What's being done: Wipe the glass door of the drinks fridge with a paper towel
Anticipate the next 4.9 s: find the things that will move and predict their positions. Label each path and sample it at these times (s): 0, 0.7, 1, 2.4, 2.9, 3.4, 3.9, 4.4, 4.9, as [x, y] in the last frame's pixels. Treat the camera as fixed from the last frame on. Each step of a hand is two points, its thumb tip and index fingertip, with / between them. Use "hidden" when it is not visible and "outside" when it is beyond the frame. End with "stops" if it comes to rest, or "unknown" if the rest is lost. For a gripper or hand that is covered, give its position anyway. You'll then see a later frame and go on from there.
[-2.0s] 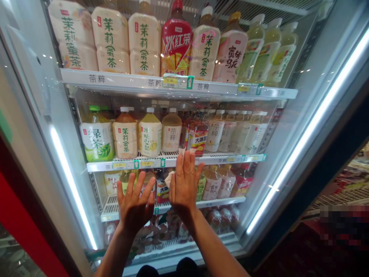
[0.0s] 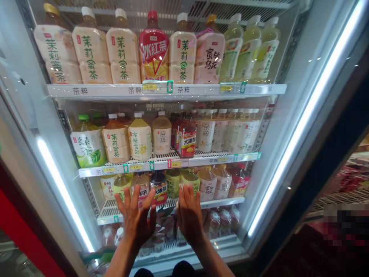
white paper towel: [182, 192] [249, 186] [243, 207] [146, 178] [123, 177] [110, 125] [191, 99] [247, 119] [250, 130]
left hand: [151, 204]/[153, 193] [211, 197]/[231, 185] [213, 190]/[228, 177] [126, 170]/[120, 150] [104, 177]/[95, 159] [90, 182]/[81, 164] [128, 169]/[128, 150] [176, 157]/[187, 135] [187, 157]/[201, 135]
right hand: [181, 202]/[180, 189] [240, 188]/[256, 175] [241, 199]/[257, 187] [156, 183]/[139, 173] [128, 189]/[113, 182] [125, 155]/[102, 143] [188, 135]/[179, 113] [232, 142]/[248, 119] [247, 147]/[259, 126]

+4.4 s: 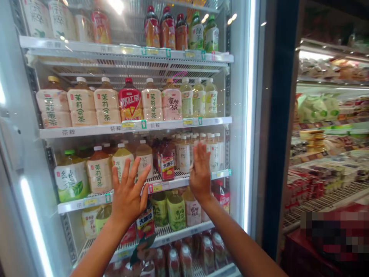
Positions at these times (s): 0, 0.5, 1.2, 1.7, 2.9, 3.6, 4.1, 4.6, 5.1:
white paper towel: [198, 149] [205, 156] [212, 142] [135, 137] [140, 109] [151, 144] [159, 150] [146, 163] [125, 210]
left hand: [150, 184]/[154, 166] [160, 183]/[165, 164] [138, 185]/[140, 166] [89, 191]/[81, 172] [94, 184]/[79, 166] [174, 170]/[177, 146] [166, 162]/[177, 143] [155, 186]/[156, 165] [135, 214]/[128, 191]
right hand: [194, 166]/[194, 151] [208, 169]/[207, 154] [202, 161]/[205, 143] [144, 155]/[126, 142] [150, 131]/[126, 119] [162, 156]/[168, 138] [180, 159]/[182, 140] [178, 165]/[176, 147] [139, 198]/[134, 176]

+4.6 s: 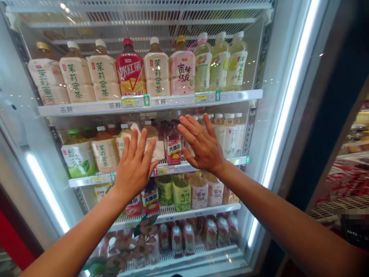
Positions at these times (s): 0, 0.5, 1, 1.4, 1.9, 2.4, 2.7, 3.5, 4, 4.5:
white paper towel: [144, 144] [122, 192] [103, 205] [106, 217] [122, 200] [122, 181] [118, 211] [111, 209] [132, 203] [158, 176]
left hand: [155, 169]/[154, 147] [134, 195]/[124, 173] [117, 206]/[103, 187] [124, 214]/[108, 197] [141, 210]/[127, 190] [137, 198]/[121, 177] [130, 215]/[118, 196] [119, 212]/[113, 197] [138, 207]/[140, 191] [165, 191]/[168, 168]
right hand: [182, 147]/[178, 124] [138, 181]/[131, 158] [140, 189]/[134, 174] [140, 189]/[134, 174] [140, 189]/[136, 173] [142, 189]/[137, 174] [142, 189]/[137, 173] [142, 188]/[135, 174] [148, 188]/[141, 173] [176, 172]/[176, 155]

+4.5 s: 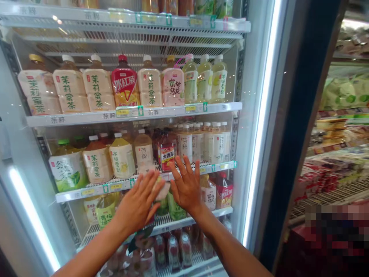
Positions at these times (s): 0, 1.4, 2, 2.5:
white paper towel: [155, 185] [111, 168] [97, 212] [103, 206]
left hand: [161, 199]/[164, 176] [129, 193]/[121, 170] [114, 214]/[102, 193] [119, 213]/[108, 189]
right hand: [172, 179]/[171, 163] [146, 180]/[141, 165] [141, 183]/[136, 168] [142, 183]/[137, 168]

